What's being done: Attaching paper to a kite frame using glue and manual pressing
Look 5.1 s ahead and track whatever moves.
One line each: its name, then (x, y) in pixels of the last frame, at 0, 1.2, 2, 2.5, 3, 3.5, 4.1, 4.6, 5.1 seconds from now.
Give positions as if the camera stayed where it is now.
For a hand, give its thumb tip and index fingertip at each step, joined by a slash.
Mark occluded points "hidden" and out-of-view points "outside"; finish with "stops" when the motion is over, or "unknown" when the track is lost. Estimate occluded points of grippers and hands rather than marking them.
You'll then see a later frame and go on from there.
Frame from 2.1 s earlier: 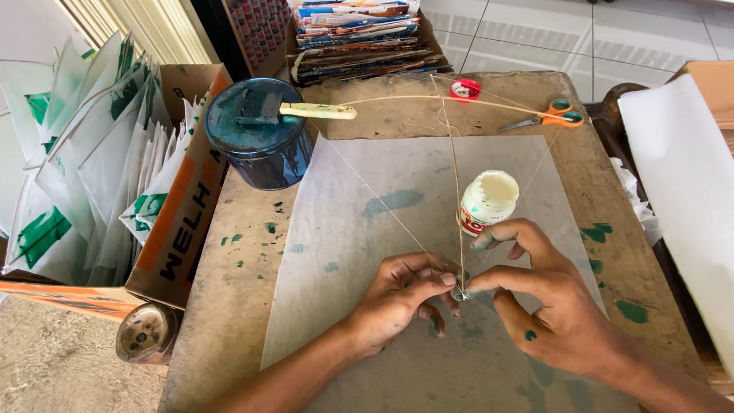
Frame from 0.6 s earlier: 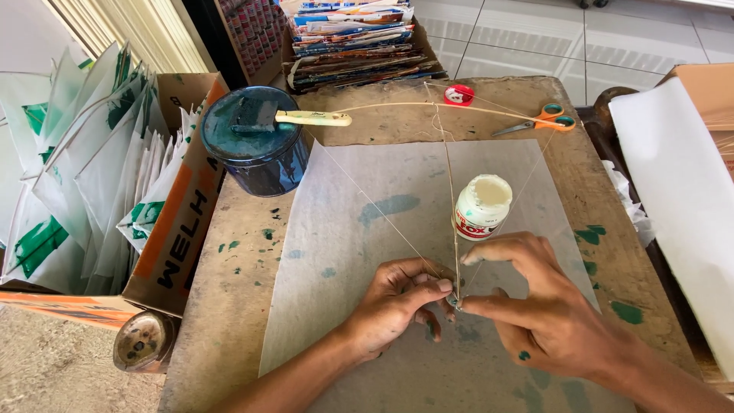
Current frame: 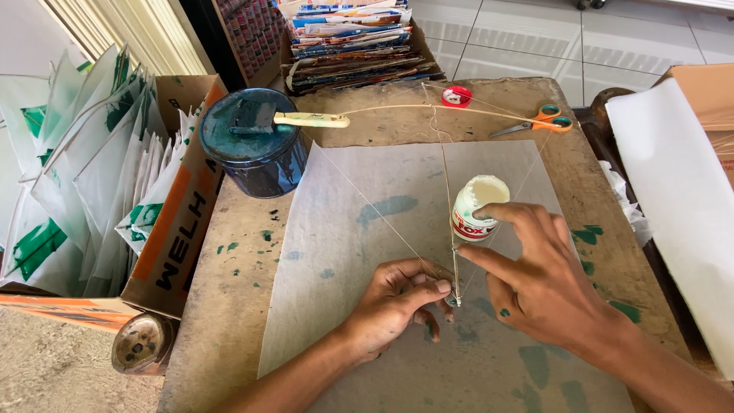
right hand: (503, 262)/(460, 252) (495, 299)/(461, 305) (502, 297)/(467, 297) (501, 291)/(460, 284) (505, 283)/(461, 267) (511, 270)/(460, 251) (509, 263)/(452, 232) (505, 257)/(455, 229) (506, 276)/(459, 262)

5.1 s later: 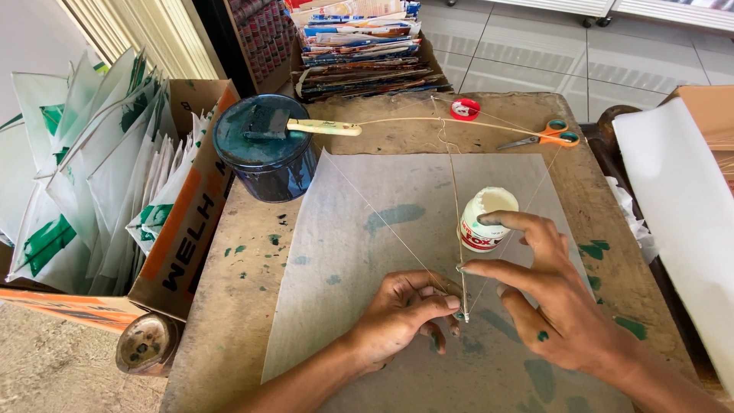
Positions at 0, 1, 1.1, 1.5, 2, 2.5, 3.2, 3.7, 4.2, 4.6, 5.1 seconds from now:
bamboo and string kite frame: (454, 186) (468, 194) (468, 194) (469, 186) (476, 190) (494, 202) (502, 226) (486, 218) (485, 212) (490, 209) (491, 201)
left hand: (461, 304)/(461, 305) (473, 323)/(475, 321) (474, 322)/(477, 320) (470, 307)/(474, 305) (477, 315)/(480, 308) (498, 332)/(504, 322) (510, 376)/(510, 370) (499, 367)/(499, 359) (492, 359)/(496, 352) (493, 354)/(500, 343) (424, 322)/(463, 308)
right hand: (513, 286)/(467, 271) (503, 286)/(501, 242) (498, 290)/(495, 240) (494, 299)/(492, 243) (507, 309)/(508, 252) (534, 335)/(542, 288) (565, 258)/(569, 220) (484, 146)/(471, 105) (483, 145)/(469, 107) (495, 137)/(484, 98) (501, 134)/(494, 92)

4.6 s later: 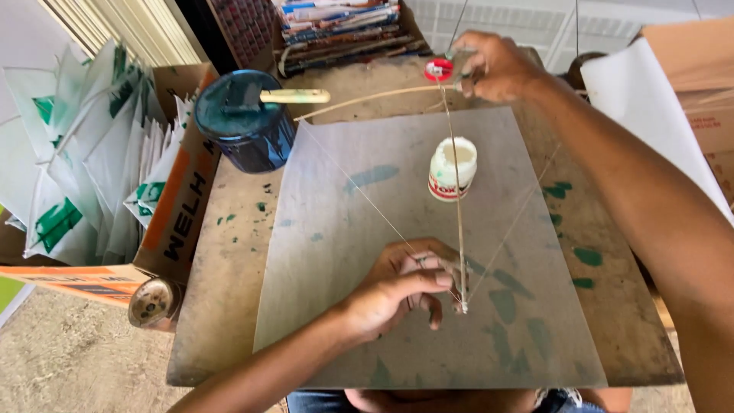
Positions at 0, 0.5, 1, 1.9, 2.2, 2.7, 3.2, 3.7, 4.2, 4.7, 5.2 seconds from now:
bamboo and string kite frame: (456, 161) (465, 157) (475, 185) (401, 240) (392, 243) (395, 230) (381, 225) (362, 226) (347, 226) (342, 244) (323, 244)
left hand: (452, 282)/(460, 273) (394, 262)/(429, 249) (416, 181)/(414, 170) (398, 157)/(401, 161) (388, 154)/(390, 163) (379, 148)/(389, 155) (390, 161)/(388, 147) (377, 154)/(377, 151) (381, 159)/(383, 152) (398, 169)/(403, 155) (386, 166)/(391, 150)
right hand: (465, 94)/(451, 56) (469, 90)/(459, 49) (484, 99)/(477, 53) (426, 168)/(410, 122) (436, 167)/(417, 120) (441, 161)/(422, 115) (424, 161)/(405, 113) (470, 155)/(463, 105) (466, 163)/(469, 124) (450, 174)/(447, 140) (538, 134)/(505, 111)

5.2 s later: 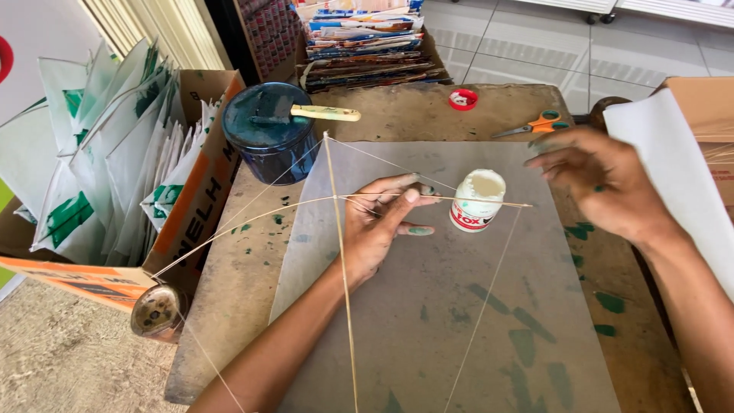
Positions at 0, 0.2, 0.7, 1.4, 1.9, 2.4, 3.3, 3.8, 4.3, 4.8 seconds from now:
bamboo and string kite frame: (344, 270) (339, 269) (341, 271) (341, 270) (339, 271) (335, 271) stops
left hand: (416, 197)/(421, 180) (408, 193)/(411, 173) (411, 193)/(411, 176) (411, 194)/(412, 178) (410, 193)/(413, 178) (404, 192)/(408, 176) (398, 191)/(402, 178) stops
right hand: (568, 178)/(538, 153) (520, 220)/(509, 164) (477, 230)/(482, 200) (466, 232)/(478, 214) (468, 232)/(475, 212) (533, 198)/(522, 165) (533, 203)/(490, 193) (551, 206)/(509, 204) (548, 203)/(517, 208) (549, 212)/(507, 203)

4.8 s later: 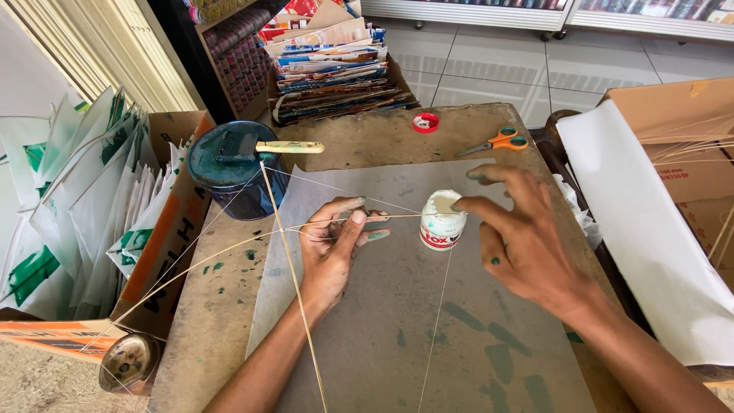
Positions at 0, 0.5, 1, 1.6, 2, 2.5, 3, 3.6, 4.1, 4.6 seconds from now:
right hand: (502, 224)/(462, 219) (498, 229)/(451, 221) (507, 222)/(465, 220) (501, 226)/(462, 218) (501, 226)/(466, 217) (499, 223)/(466, 217) (494, 234)/(447, 220) (493, 233)/(446, 224) (503, 228)/(463, 218) (493, 229)/(458, 213)

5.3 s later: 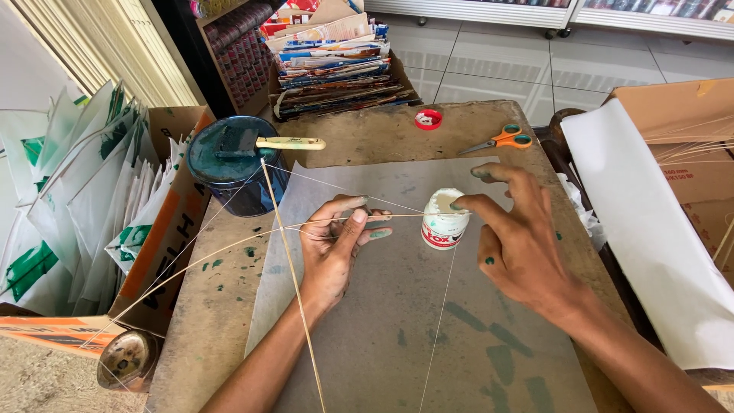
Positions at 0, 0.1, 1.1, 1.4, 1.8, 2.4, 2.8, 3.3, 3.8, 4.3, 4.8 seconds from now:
bamboo and string kite frame: (298, 296) (298, 296) (296, 295) (295, 295) (296, 294) (297, 295) (297, 294) (298, 295) (298, 294) (314, 297) (381, 279)
left hand: (361, 214)/(364, 202) (361, 214)/(364, 202) (359, 213)/(363, 202) (358, 214)/(362, 202) (359, 214)/(363, 202) (359, 213)/(362, 202) (360, 215)/(363, 203) (359, 214)/(363, 203) (361, 215)/(364, 203) (379, 214)/(382, 198) (467, 209)/(459, 190)
right hand: (500, 233)/(459, 212) (501, 232)/(461, 209) (511, 226)/(475, 209) (513, 227)/(475, 209) (501, 235)/(460, 217) (514, 228)/(470, 215) (495, 237)/(450, 213) (508, 230)/(468, 211) (509, 231)/(467, 197) (499, 216)/(483, 183) (479, 223)/(473, 183)

